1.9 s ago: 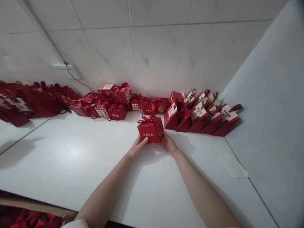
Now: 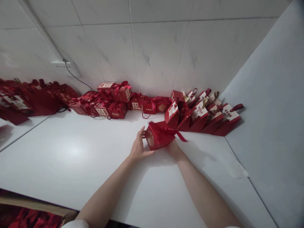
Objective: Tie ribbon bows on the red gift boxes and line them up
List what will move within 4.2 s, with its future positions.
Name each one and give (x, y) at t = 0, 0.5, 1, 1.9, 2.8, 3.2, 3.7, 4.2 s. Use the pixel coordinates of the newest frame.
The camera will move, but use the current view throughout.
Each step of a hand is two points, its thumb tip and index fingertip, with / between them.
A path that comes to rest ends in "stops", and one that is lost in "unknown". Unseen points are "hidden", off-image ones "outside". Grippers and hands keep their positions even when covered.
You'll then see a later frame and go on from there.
red gift box with round gold emblem and ribbon bow: (160, 136) (149, 129) (146, 127) (148, 128) (147, 127) (149, 129) (155, 136) (136, 140)
left hand: (155, 149)/(144, 127) (141, 133)/(142, 126) (140, 130)/(141, 124) unknown

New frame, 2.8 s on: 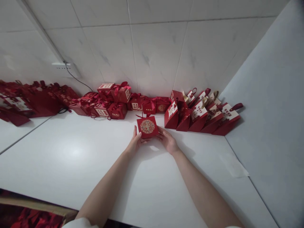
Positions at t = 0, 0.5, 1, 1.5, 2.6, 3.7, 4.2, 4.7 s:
red gift box with round gold emblem and ribbon bow: (147, 127) (149, 129) (155, 136) (136, 140) hidden hidden hidden hidden
right hand: (163, 132)/(158, 126) (164, 131)/(160, 124) (167, 128)/(158, 127) (164, 130)/(159, 129) (160, 136)/(157, 135) (158, 137)/(155, 136) stops

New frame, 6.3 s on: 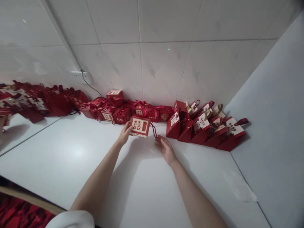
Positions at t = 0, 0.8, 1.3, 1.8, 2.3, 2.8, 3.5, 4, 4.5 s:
red gift box with cream double-happiness label, bow and cord handles: (140, 127) (140, 152) (140, 151) (137, 153) (140, 161) stops
left hand: (133, 126)/(134, 121) (126, 137)/(140, 135) (134, 140)/(138, 135) (126, 134)/(131, 134) (138, 152)/(143, 148) (143, 157)/(142, 157) (144, 155)/(142, 156) (144, 157)/(141, 157) (142, 156)/(140, 156)
right hand: (161, 139)/(159, 137) (159, 144)/(155, 141) (154, 166)/(152, 176) (163, 141)/(160, 142) (156, 141)/(152, 142) (149, 160)/(152, 159) (150, 153)/(147, 153) (151, 149)/(150, 146) (154, 152)/(153, 151)

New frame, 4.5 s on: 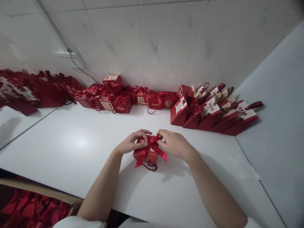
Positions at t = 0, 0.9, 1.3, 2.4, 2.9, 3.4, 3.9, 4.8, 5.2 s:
red gift box with cream double-happiness label, bow and cord handles: (146, 151) (148, 149) (147, 149) (148, 148) (148, 148) (146, 149) (146, 149) (146, 149) (148, 144)
left hand: (148, 144)/(146, 144) (138, 154)/(134, 153) (141, 136)/(134, 145) (151, 144)/(141, 142) (151, 145)/(141, 142) (149, 141)/(143, 140) (149, 141)/(142, 141) (149, 143)/(143, 142) (146, 142)/(143, 141)
right hand: (161, 140)/(159, 139) (159, 137)/(164, 143) (161, 140)/(166, 147) (157, 131)/(158, 134) (155, 134)/(154, 133) (153, 139)/(157, 138) (158, 146)/(155, 148) (170, 160)/(168, 163) (138, 158)/(139, 158)

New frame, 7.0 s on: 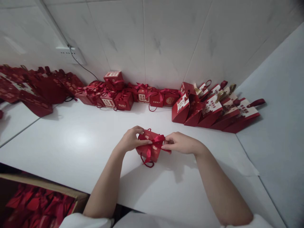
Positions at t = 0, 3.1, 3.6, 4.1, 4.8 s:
red gift box with cream double-happiness label, bow and cord handles: (150, 146) (157, 134) stops
left hand: (152, 142)/(144, 139) (153, 142)/(153, 128) stops
right hand: (164, 147)/(170, 152) (159, 144)/(160, 128) stops

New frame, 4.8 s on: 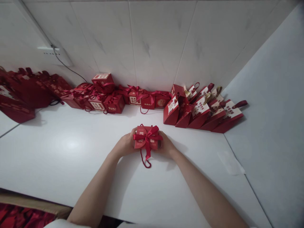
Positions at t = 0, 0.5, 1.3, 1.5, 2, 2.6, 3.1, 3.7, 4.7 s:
red gift box with cream double-happiness label, bow and cord handles: (147, 137) (149, 133) (147, 140) (147, 140) (145, 139) (142, 136) (140, 136) (152, 132) (152, 131)
left hand: (143, 148)/(143, 134) (142, 140)/(143, 127) (131, 130)/(133, 132) (135, 139)/(137, 132) (137, 141)/(138, 136) (111, 130)/(107, 129) (132, 146)/(133, 126) (146, 141)/(147, 128) (145, 137)/(145, 126)

